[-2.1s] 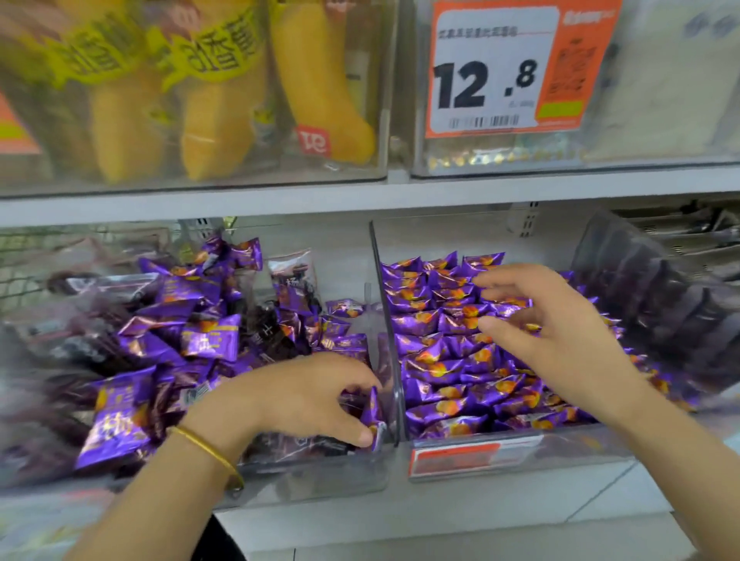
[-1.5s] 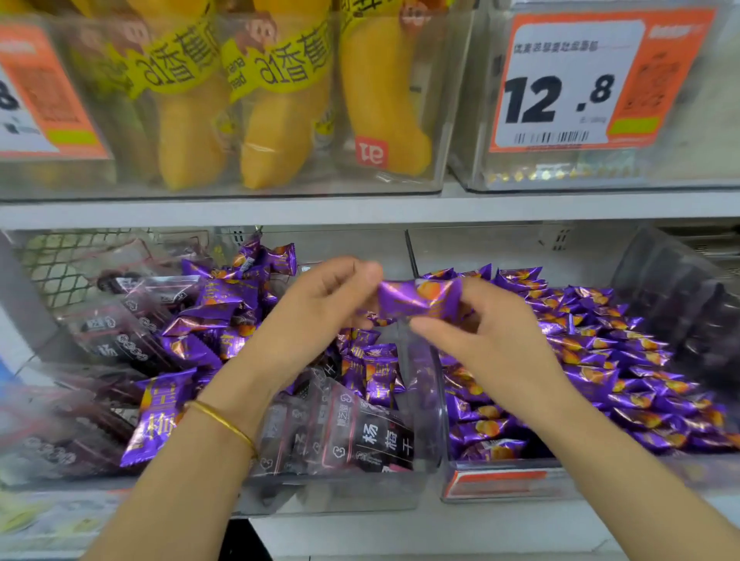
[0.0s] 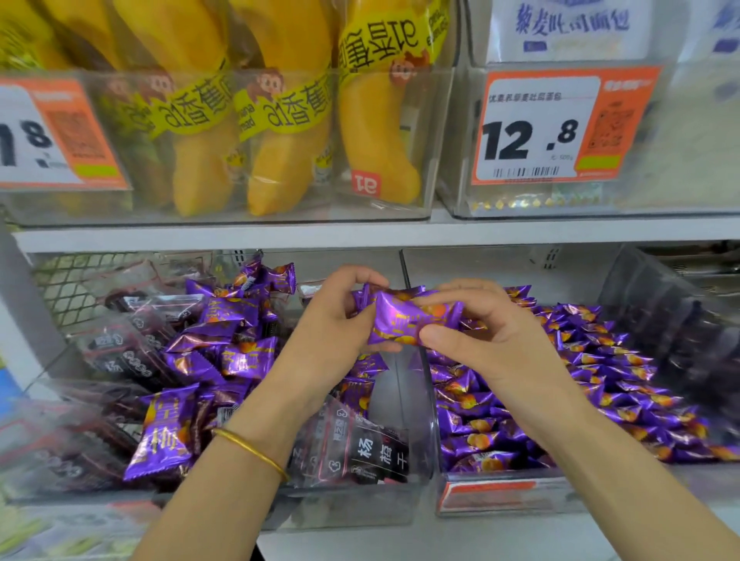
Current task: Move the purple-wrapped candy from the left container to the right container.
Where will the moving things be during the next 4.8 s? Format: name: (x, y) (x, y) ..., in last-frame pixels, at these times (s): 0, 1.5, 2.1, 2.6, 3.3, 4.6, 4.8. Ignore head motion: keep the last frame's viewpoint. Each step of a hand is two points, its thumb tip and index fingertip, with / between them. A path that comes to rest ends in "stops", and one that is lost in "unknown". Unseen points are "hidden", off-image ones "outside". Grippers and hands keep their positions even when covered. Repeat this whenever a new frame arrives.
purple-wrapped candy: (410, 316) (605, 414) (598, 426) (588, 416) hidden hidden hidden
pair of purple candies: (358, 387) (358, 387) (358, 387) (358, 387) (369, 389) (644, 334) (656, 364)
left hand: (387, 301)/(394, 286) (460, 296)/(463, 264) (418, 280)/(421, 259) (358, 288)/(363, 269) (358, 413)/(391, 357) (581, 381)/(564, 324) (619, 397)/(615, 329)
right hand: (418, 338)/(416, 299) (605, 429)/(592, 389) (595, 428)/(591, 365) (592, 443)/(582, 358) (542, 357)/(538, 309) (689, 334)/(633, 329) (619, 370)/(615, 349)

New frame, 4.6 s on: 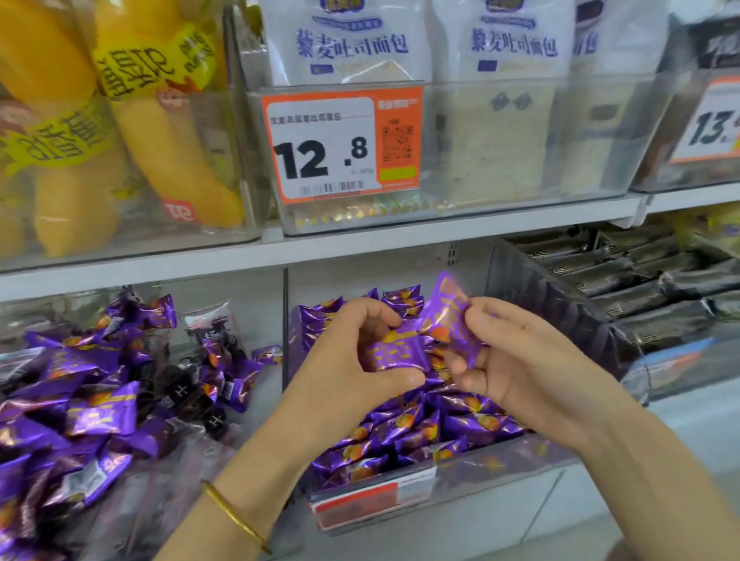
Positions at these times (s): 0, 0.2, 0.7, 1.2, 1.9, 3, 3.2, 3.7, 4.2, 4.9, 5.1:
pair of purple candies: (425, 332) (449, 356) (517, 412) (497, 412) (468, 425) hidden hidden hidden hidden hidden hidden
small bunch of purple candies: (237, 376) (237, 376) (237, 376) (237, 376) (237, 376) (289, 351) (276, 351) (225, 352) (223, 346) (260, 359) (262, 358)
left hand: (425, 376)/(406, 325) (460, 386)/(447, 323) (470, 407)/(465, 402) (448, 392)/(444, 397) (459, 394)/(444, 404) (276, 378)/(282, 340) (265, 361)/(277, 351) (227, 334)/(226, 305) (225, 322)/(227, 321) (254, 331)/(265, 341) (247, 329)/(269, 331)
right hand: (468, 325)/(448, 323) (442, 363)/(444, 343) (518, 419)/(503, 391) (498, 424)/(482, 395) (464, 432)/(474, 422) (334, 320)/(319, 317) (334, 322)/(318, 318) (306, 322)/(290, 316) (266, 319)/(250, 311) (255, 337)/(268, 340) (283, 326)/(279, 331)

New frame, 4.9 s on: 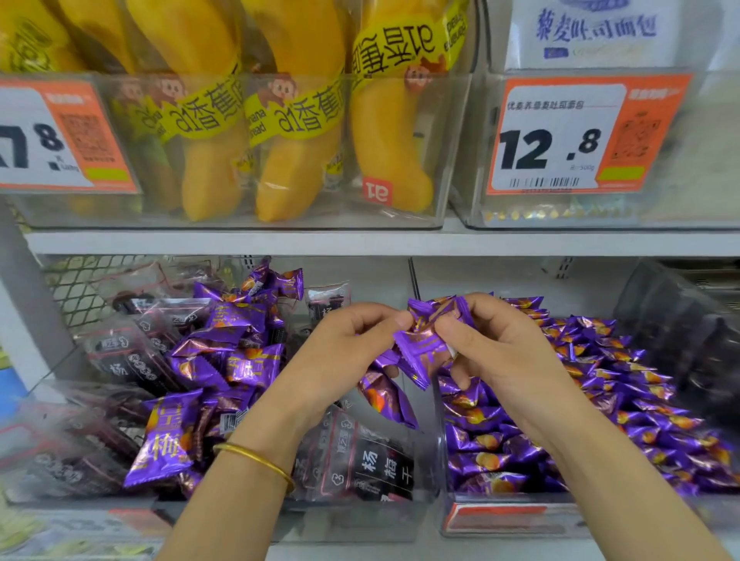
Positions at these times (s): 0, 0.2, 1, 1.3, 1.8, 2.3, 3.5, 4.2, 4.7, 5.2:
small bunch of purple candies: (416, 347) (418, 347) (419, 335) (493, 337) (574, 358) (531, 337) (610, 337) (641, 335) (615, 327) (586, 312)
left hand: (407, 318)/(419, 330) (405, 315)/(419, 321) (399, 321)/(420, 297) (469, 320)/(485, 294) (591, 334)/(582, 339) (571, 334)/(558, 323) (537, 295)/(544, 302) (595, 337)/(580, 319) (575, 309)/(575, 302) (553, 289)/(572, 296)
right hand: (426, 325)/(431, 330) (454, 319)/(441, 323) (456, 342)/(442, 295) (529, 354)/(499, 309) (588, 316)/(595, 299) (574, 317)/(561, 304) (680, 366)/(624, 340) (653, 344)/(665, 336) (618, 342)/(624, 329) (583, 335)/(586, 324)

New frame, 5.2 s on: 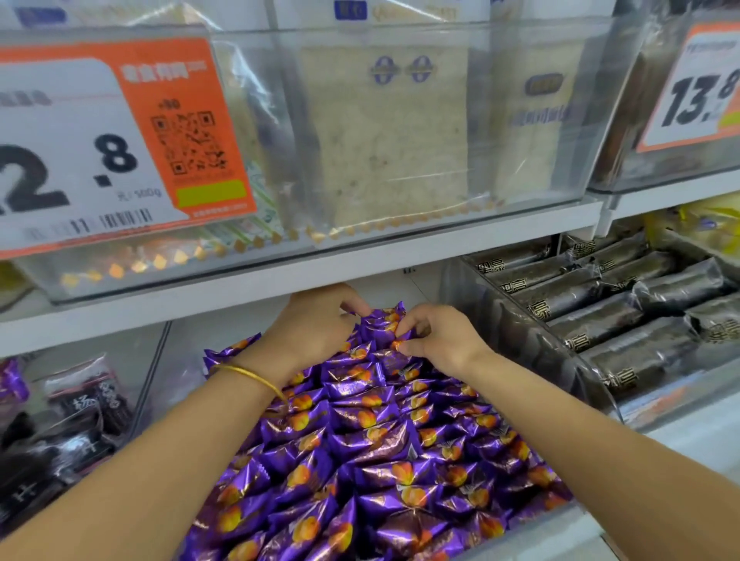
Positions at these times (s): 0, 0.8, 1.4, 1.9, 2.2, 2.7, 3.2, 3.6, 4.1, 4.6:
left hand: (349, 307)/(370, 310) outside outside outside outside outside outside outside outside outside
right hand: (397, 346)/(397, 334) (90, 495)/outside outside outside outside outside outside outside outside outside

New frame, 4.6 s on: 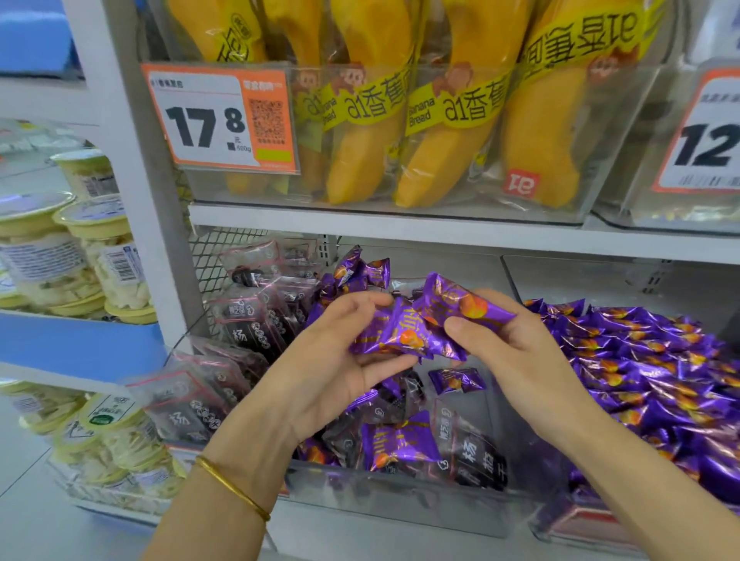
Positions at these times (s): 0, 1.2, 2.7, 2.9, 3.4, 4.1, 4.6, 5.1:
handful of purple candies: (422, 320) (678, 340) (676, 363) (684, 360) (706, 357) outside outside outside
left hand: (385, 303)/(400, 298) (633, 303)/(655, 302) (690, 370)/(695, 348) (699, 371)/(698, 328) (736, 369)/(723, 335) (680, 368)/(661, 322) (678, 361)/(661, 322) (674, 348)/(674, 319)
right hand: (439, 322)/(433, 318) outside (721, 389)/outside (736, 385)/outside (717, 392)/(712, 335) outside outside outside

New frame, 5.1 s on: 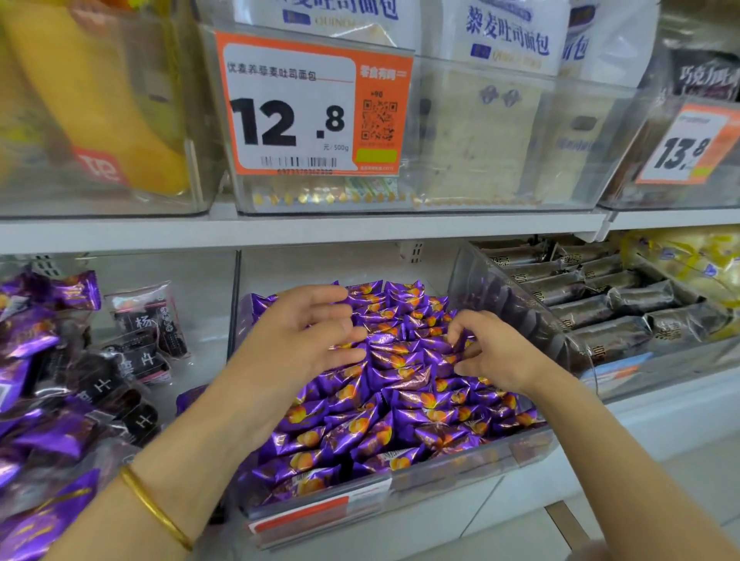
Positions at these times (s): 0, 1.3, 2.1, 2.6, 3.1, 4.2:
few purple-wrapped candies: hidden outside outside outside outside (408, 348)
single purple candy: hidden hidden hidden (65, 428) (67, 375) hidden
left hand: (347, 325)/(352, 296) (5, 383)/outside outside outside outside (382, 301)/(400, 311)
right hand: (458, 367)/(452, 344) outside outside (50, 482)/(34, 420) (94, 380)/(45, 372) (423, 388)/(408, 325)

